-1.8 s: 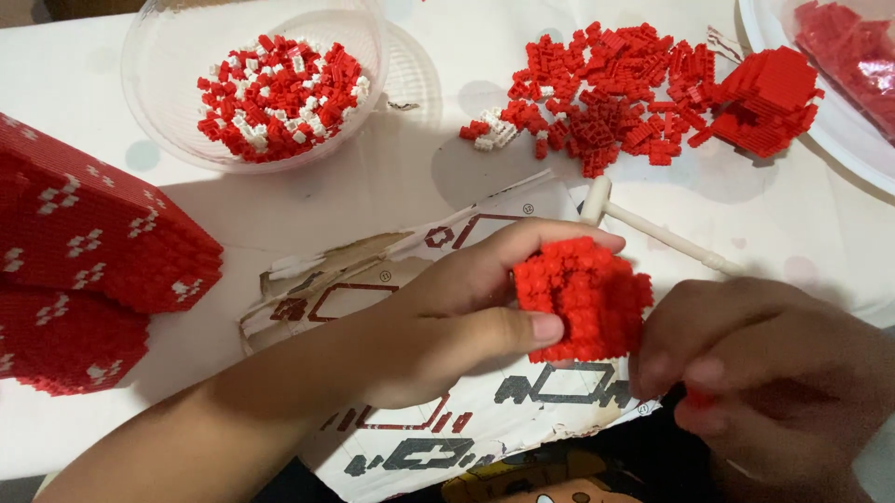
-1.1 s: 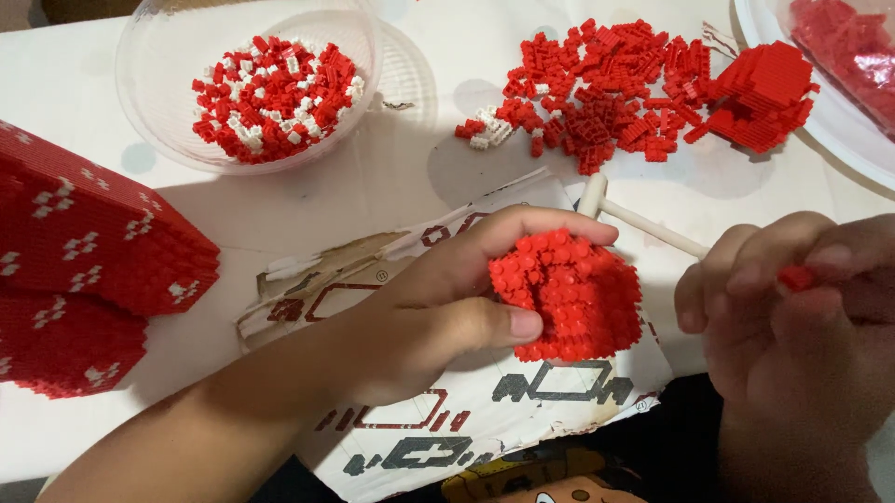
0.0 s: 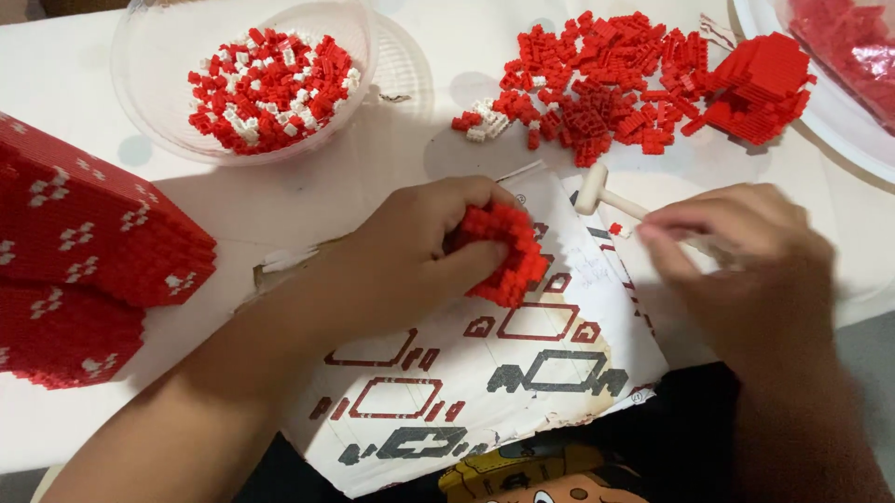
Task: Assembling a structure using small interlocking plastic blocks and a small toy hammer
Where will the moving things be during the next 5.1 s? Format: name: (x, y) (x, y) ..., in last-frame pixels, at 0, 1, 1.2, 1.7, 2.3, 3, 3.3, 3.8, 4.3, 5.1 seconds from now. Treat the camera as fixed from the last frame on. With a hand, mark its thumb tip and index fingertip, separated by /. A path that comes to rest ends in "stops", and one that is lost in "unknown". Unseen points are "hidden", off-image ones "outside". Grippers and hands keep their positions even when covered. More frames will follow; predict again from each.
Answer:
small hollow red block structure: (501, 254) (518, 266) (518, 265) (517, 267) (516, 266) (489, 263) (493, 284) (532, 309) (577, 271) (577, 270)
small white toy hammer: (635, 211) (637, 248) (688, 228) (617, 252) (709, 246) (667, 192) (640, 170) stops
left hand: (495, 249)/(522, 233) (547, 336)/(543, 241) (550, 333)/(541, 242) (546, 334)/(540, 241) (546, 334)/(538, 239) (506, 375)/(528, 214) (507, 394)/(553, 239) (530, 408)/(590, 196) (563, 321)/(564, 236) (557, 322)/(561, 264)
right hand: (645, 229)/(656, 220) (707, 268)/(694, 246) (763, 268)/(771, 233) (726, 280)/(695, 255) (774, 303)/(762, 259) (695, 229)/(704, 193) (626, 320)/(675, 216) (562, 359)/(557, 253) (569, 288)/(600, 215) (597, 317)/(601, 269)

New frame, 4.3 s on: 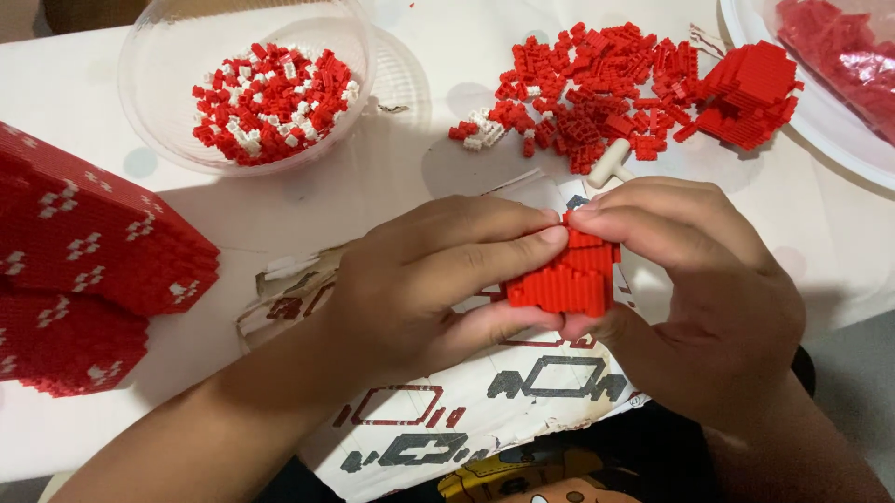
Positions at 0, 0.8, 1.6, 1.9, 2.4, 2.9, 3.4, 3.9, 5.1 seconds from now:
small hollow red block structure: (566, 272) (566, 271) (501, 279) (493, 284) (505, 261) (507, 260) (506, 263) (508, 261) (512, 215)
small white toy hammer: (620, 170) (620, 170) (658, 199) (672, 210) (691, 217) (606, 286) (653, 289) (618, 268) (608, 170)
left hand: (554, 321)/(552, 238) (547, 321)/(550, 266) (503, 240)/(531, 232) (493, 205)/(505, 216) (504, 309)/(535, 218) (527, 306)/(536, 241) (526, 308)/(536, 240) (529, 308)/(538, 225) (515, 262)/(512, 125)
right hand: (560, 289)/(587, 218) (585, 316)/(589, 269) (708, 246)/(717, 214) (733, 251)/(732, 238) (755, 259)/(740, 251) (691, 306)/(669, 283) (705, 306)/(692, 284) (709, 299)/(696, 272) (636, 349)/(647, 285)

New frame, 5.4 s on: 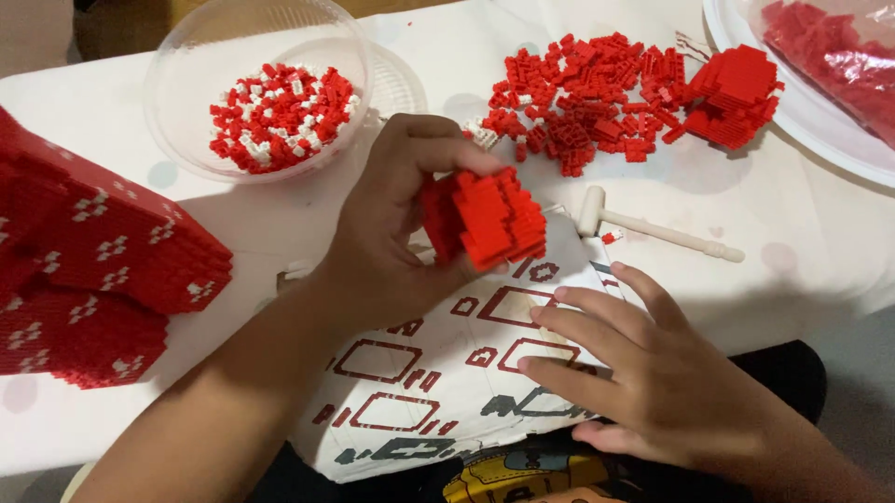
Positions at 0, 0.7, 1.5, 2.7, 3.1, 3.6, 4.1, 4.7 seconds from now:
small hollow red block structure: (482, 219) (491, 223) (494, 260) (548, 278) (547, 274) (558, 279) stops
worn paper instruction sheet: (461, 349) (468, 331) (458, 372) stops
left hand: (500, 248)/(485, 163) (496, 263)/(488, 131) (508, 308)/(509, 217) (541, 326)/(554, 276) (536, 317)/(553, 269) (529, 321)/(530, 264) (532, 322)/(532, 267) (532, 324)/(530, 259)
right hand: (586, 437)/(528, 366) (621, 366)/(564, 298) (526, 315)/(545, 241) (564, 320)/(592, 232) (558, 312)/(594, 224) (583, 332)/(620, 230) (577, 326)/(594, 229) (561, 327)/(600, 210)

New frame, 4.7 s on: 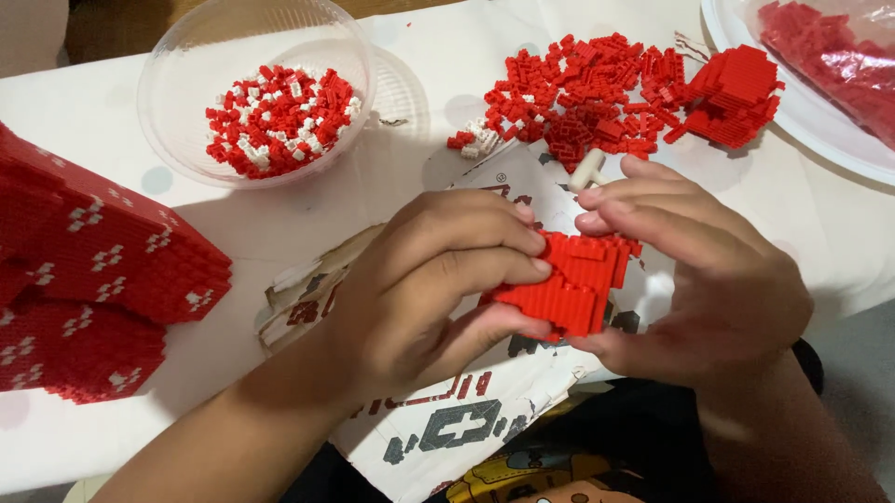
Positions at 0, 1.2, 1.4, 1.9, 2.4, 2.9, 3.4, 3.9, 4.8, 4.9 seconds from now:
small hollow red block structure: (566, 284) (579, 292) (561, 303) (490, 253) (480, 255) stops
small white toy hammer: (593, 173) (593, 173) (593, 173) (593, 173) (662, 212) (660, 295) (668, 308) (580, 297) (583, 297) (628, 278)
left hand: (544, 329)/(541, 263) (533, 327)/(534, 289) (552, 385)/(557, 213) (502, 245)/(512, 190) (497, 310)/(516, 202) (499, 309)/(514, 211) stops
right hand: (569, 331)/(608, 212) (545, 343)/(575, 253) (585, 374)/(586, 252) (642, 250)/(676, 207) (720, 258)/(727, 237) (733, 332)/(710, 310) (712, 340)/(695, 325) (699, 344)/(659, 311) (680, 341)/(659, 312) (690, 327)/(666, 302)

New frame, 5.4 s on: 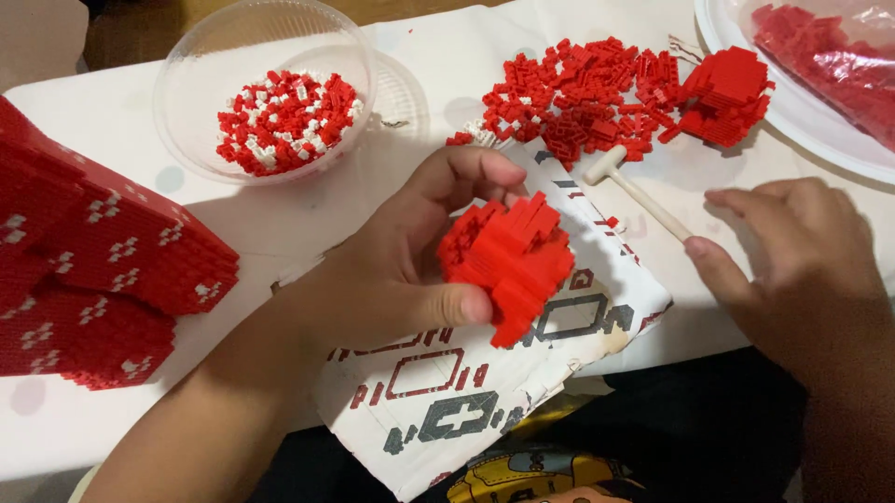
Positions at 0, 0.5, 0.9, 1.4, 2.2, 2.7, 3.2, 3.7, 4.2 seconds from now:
small hollow red block structure: (508, 265) (529, 334) (566, 275) (540, 271) (538, 278) (537, 284) (539, 288) (463, 195) (469, 186)
left hand: (482, 312)/(517, 181) (488, 377)/(554, 188) (525, 361)/(541, 236) (546, 337)/(532, 234) (542, 360)/(540, 247) (537, 358)/(542, 250) (543, 360)/(537, 257) (457, 169)/(454, 139) (449, 151)/(467, 140)
right hand: (695, 248)/(708, 199) (550, 444)/(506, 300) (525, 387)/(600, 234) (568, 335)/(584, 246) (561, 336)/(615, 277) (559, 330)/(583, 273) (560, 335)/(577, 282) (455, 142)/(507, 169) (480, 118)/(539, 169)

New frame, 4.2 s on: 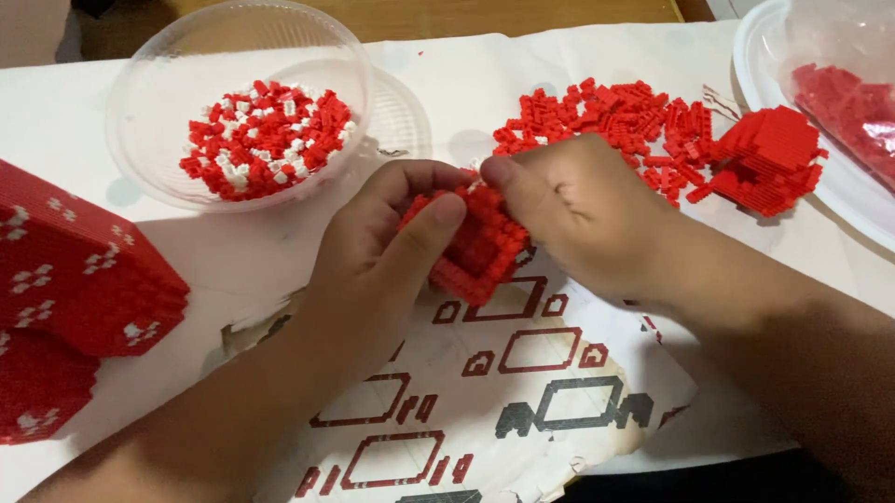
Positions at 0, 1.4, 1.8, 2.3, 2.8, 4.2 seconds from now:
small hollow red block structure: (468, 245) (450, 200) (452, 193) (455, 156) (492, 200) (491, 209)
tiny red and white brick piece: hidden (626, 287) (614, 264) (541, 207) (536, 254) (533, 271)
left hand: (448, 204)/(471, 189) (380, 149)/(448, 145) (434, 217)/(457, 140) (484, 246)/(452, 84) (492, 305)/(497, 109) (470, 287)/(495, 120)
right hand: (488, 166)/(554, 231) (652, 295)/(664, 283) (619, 285)/(629, 268) (523, 226)/(552, 193) (571, 283)/(551, 257) (537, 283)/(546, 259)

